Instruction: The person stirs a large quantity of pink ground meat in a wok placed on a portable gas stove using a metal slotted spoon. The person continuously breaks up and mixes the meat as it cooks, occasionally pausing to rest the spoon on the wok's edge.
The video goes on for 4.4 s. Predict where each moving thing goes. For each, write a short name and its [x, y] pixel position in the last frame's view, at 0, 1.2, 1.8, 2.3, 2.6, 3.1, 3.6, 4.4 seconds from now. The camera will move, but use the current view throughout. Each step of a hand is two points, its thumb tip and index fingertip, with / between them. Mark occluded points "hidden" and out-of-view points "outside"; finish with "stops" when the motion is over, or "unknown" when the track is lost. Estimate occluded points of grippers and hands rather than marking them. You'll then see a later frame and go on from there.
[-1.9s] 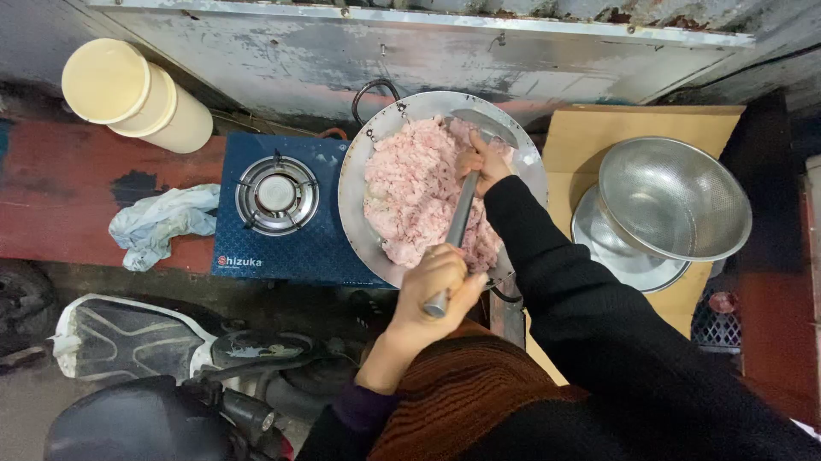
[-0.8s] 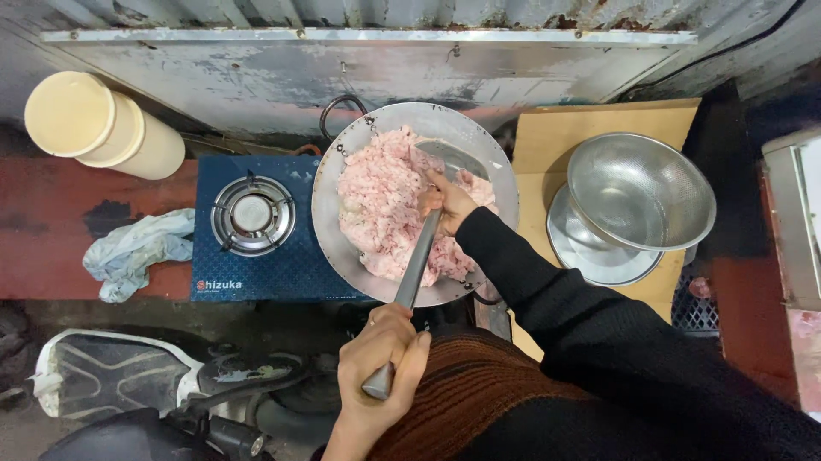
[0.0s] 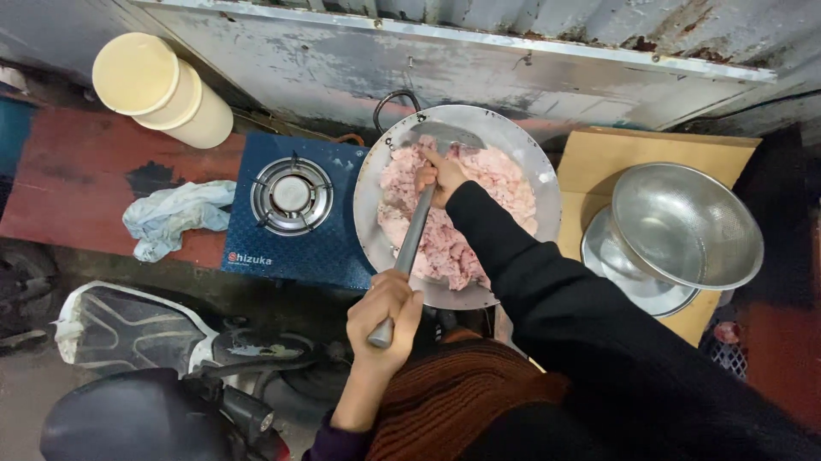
long-handled metal slotted spoon: [418, 220] [400, 321] [396, 322] [381, 320] [390, 309] [368, 302] [369, 310] [430, 302]
left hand: [421, 291]/[400, 331] [336, 442]/outside [324, 409]/outside [294, 417]/[275, 439] [353, 442]/outside [280, 424]/outside [284, 428]/outside [365, 421]/outside
right hand: [423, 150]/[427, 166] [416, 257]/[422, 277] [403, 263]/[408, 280] [404, 243]/[411, 269] [402, 237]/[413, 259] [370, 249]/[382, 264] [375, 247]/[385, 269] [437, 239]/[446, 259]

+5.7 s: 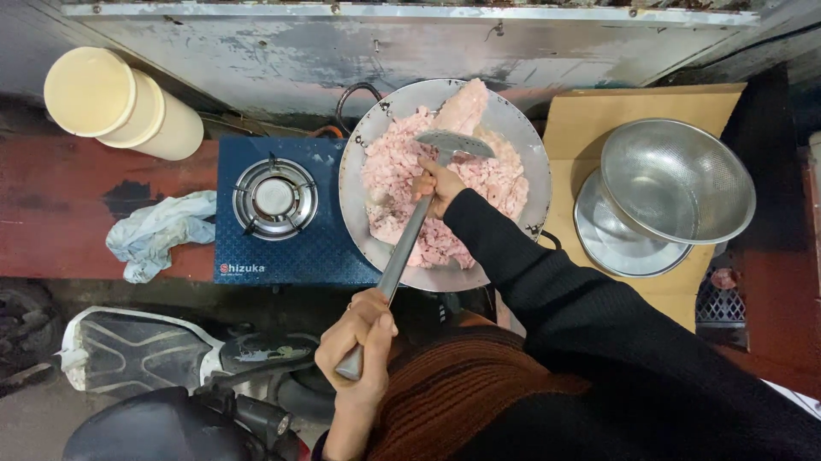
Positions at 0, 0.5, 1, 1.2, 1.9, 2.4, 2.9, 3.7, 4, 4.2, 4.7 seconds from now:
long-handled metal slotted spoon: [416, 223] [424, 201] [446, 193] [450, 194] [424, 204] [404, 206] [406, 232] [337, 282] [342, 291] [355, 299] [386, 311]
left hand: [383, 315]/[372, 358] [394, 327]/[374, 363] [410, 259]/[395, 304] [417, 252]/[402, 291] [398, 309]/[376, 353] [380, 297]/[368, 334] [481, 355]/[448, 364] [343, 403]/[328, 448] [340, 460]/outside outside outside
right hand: [418, 156]/[434, 179] [434, 126]/[440, 148] [454, 138]/[464, 160] [459, 144]/[469, 164] [424, 143]/[433, 159] [407, 144]/[420, 164] [375, 152]/[393, 171] [327, 217]/[336, 228] [332, 219]/[343, 235] [350, 224]/[361, 239] [385, 221]/[390, 239]

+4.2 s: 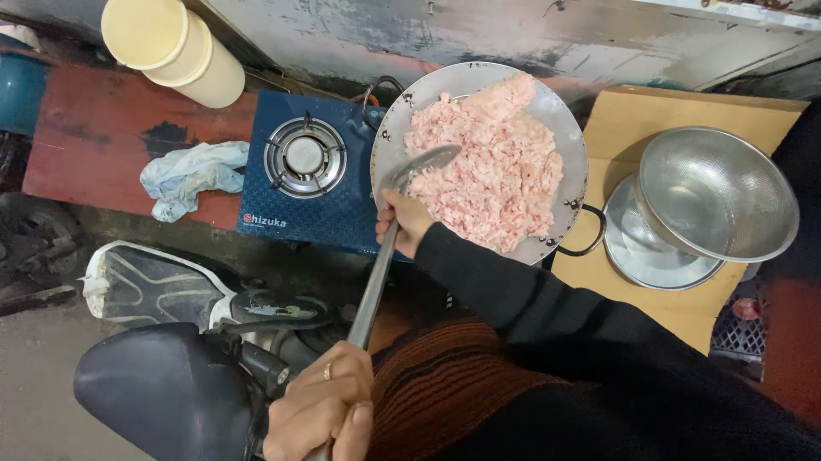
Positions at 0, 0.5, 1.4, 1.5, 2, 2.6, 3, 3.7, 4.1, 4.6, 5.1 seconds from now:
long-handled metal slotted spoon: [385, 254] [416, 267] [415, 234] [413, 236] [437, 201] [395, 178] [406, 191] [494, 260] [492, 267] [534, 278] [576, 280]
left hand: [366, 395]/[338, 443] [420, 436]/outside [452, 350]/[416, 384] [446, 366]/[405, 405] [476, 287]/[446, 314] [375, 248]/[355, 293] [363, 266]/[330, 310] [553, 387]/[502, 414] [554, 401]/[509, 421] outside/[684, 420] [513, 357]/[512, 322]
right hand: [383, 189]/[392, 205] [420, 189]/[422, 207] [406, 168]/[410, 181] [406, 162]/[409, 177] [419, 126]/[423, 141] [405, 124]/[405, 138] [416, 142]/[420, 155] [487, 191]/[490, 213] [479, 197]/[487, 220] [496, 212]/[503, 221] [545, 248]/[548, 251]

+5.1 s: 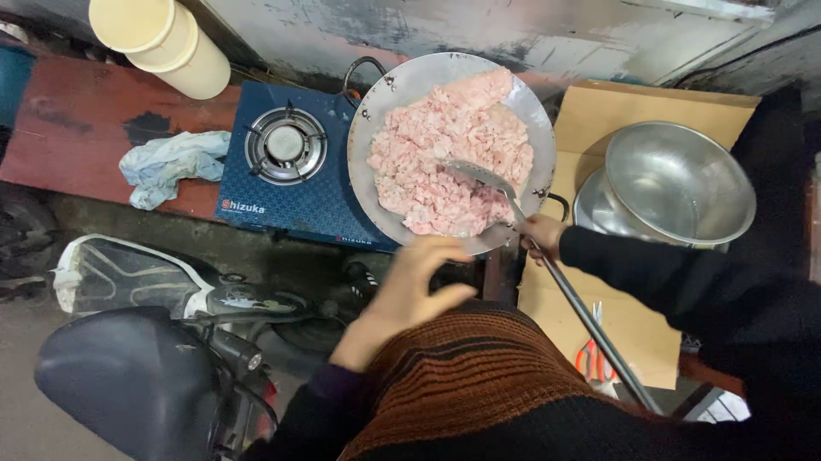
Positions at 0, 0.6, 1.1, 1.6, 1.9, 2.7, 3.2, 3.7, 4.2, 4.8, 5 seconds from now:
long-handled metal slotted spoon: [545, 259] [552, 139] [526, 104] [531, 123] [532, 143] [536, 200] [518, 219] [507, 218] [486, 222] [450, 196] [446, 182]
left hand: [469, 297]/[468, 263] [319, 376]/[315, 377] [330, 381]/[327, 382] [320, 370]/[318, 370] [307, 359]/[303, 353] [303, 338]/[301, 333] [291, 332]/[290, 326] [293, 312]/[291, 307] [313, 302]/[308, 296] [324, 315]/[320, 311] [325, 320]/[325, 318]
right hand: [515, 228]/[518, 232] [554, 157]/[560, 144] [532, 115]/[535, 95] [527, 137]/[532, 122] [531, 164]/[537, 144] [528, 202]/[535, 189] [514, 204]/[518, 215] [499, 216]/[501, 217] [473, 230]/[483, 221] [447, 209]/[455, 190] [445, 195]/[453, 175]

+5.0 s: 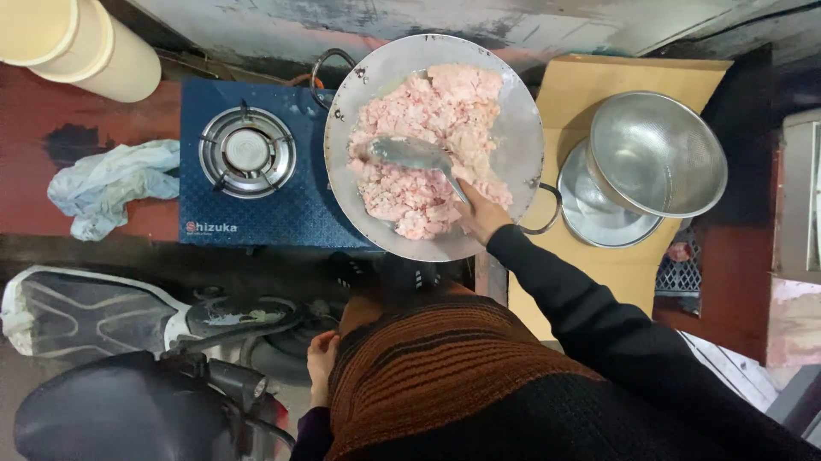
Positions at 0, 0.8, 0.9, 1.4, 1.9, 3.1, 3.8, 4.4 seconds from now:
long-handled metal slotted spoon: [455, 187] [521, 250] [515, 242] [519, 229] [500, 260] [494, 240] [490, 259] [549, 258]
left hand: [335, 335]/[333, 331] [346, 329]/[339, 324] [346, 330]/[338, 326] [351, 337]/[345, 334] [344, 337]/[338, 334] [328, 338]/[321, 334] [332, 341]/[325, 338] [345, 349]/[341, 346]
right hand: [458, 203]/[461, 178] [534, 277]/[527, 247] [526, 267]/[520, 240] [520, 244]/[524, 221] [515, 292]/[505, 264] [500, 264]/[498, 231] [496, 278]/[495, 251] [558, 281]/[552, 253]

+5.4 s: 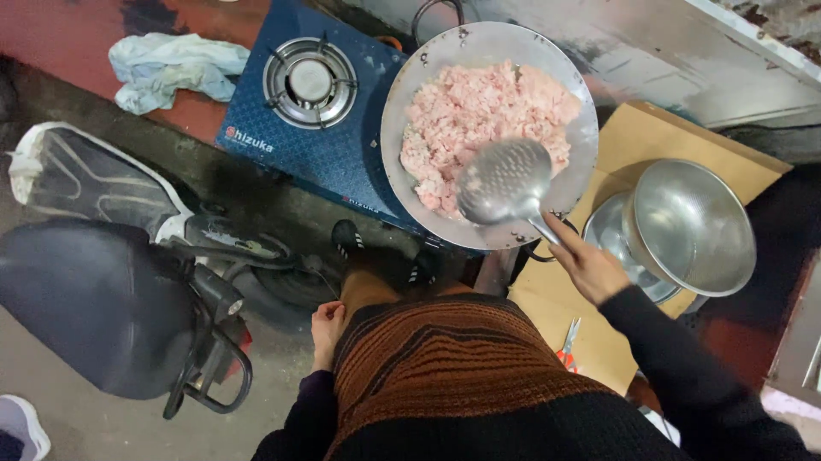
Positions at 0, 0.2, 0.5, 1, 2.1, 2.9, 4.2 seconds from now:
long-handled metal slotted spoon: [540, 224] [506, 187] [459, 175] [511, 168] [463, 162] [471, 166] [461, 122]
left hand: [344, 305]/[339, 302] [342, 309]/[337, 306] [342, 319]/[339, 316] [345, 315]/[343, 313] [324, 309]/[319, 306] [310, 297]/[304, 293] [291, 305]/[292, 304]
right hand: [544, 245]/[538, 210] [518, 203]/[502, 175] [486, 188]/[460, 167] [533, 183]/[507, 157] [494, 176]/[470, 161] [490, 179]/[486, 166] [469, 130]/[464, 108]

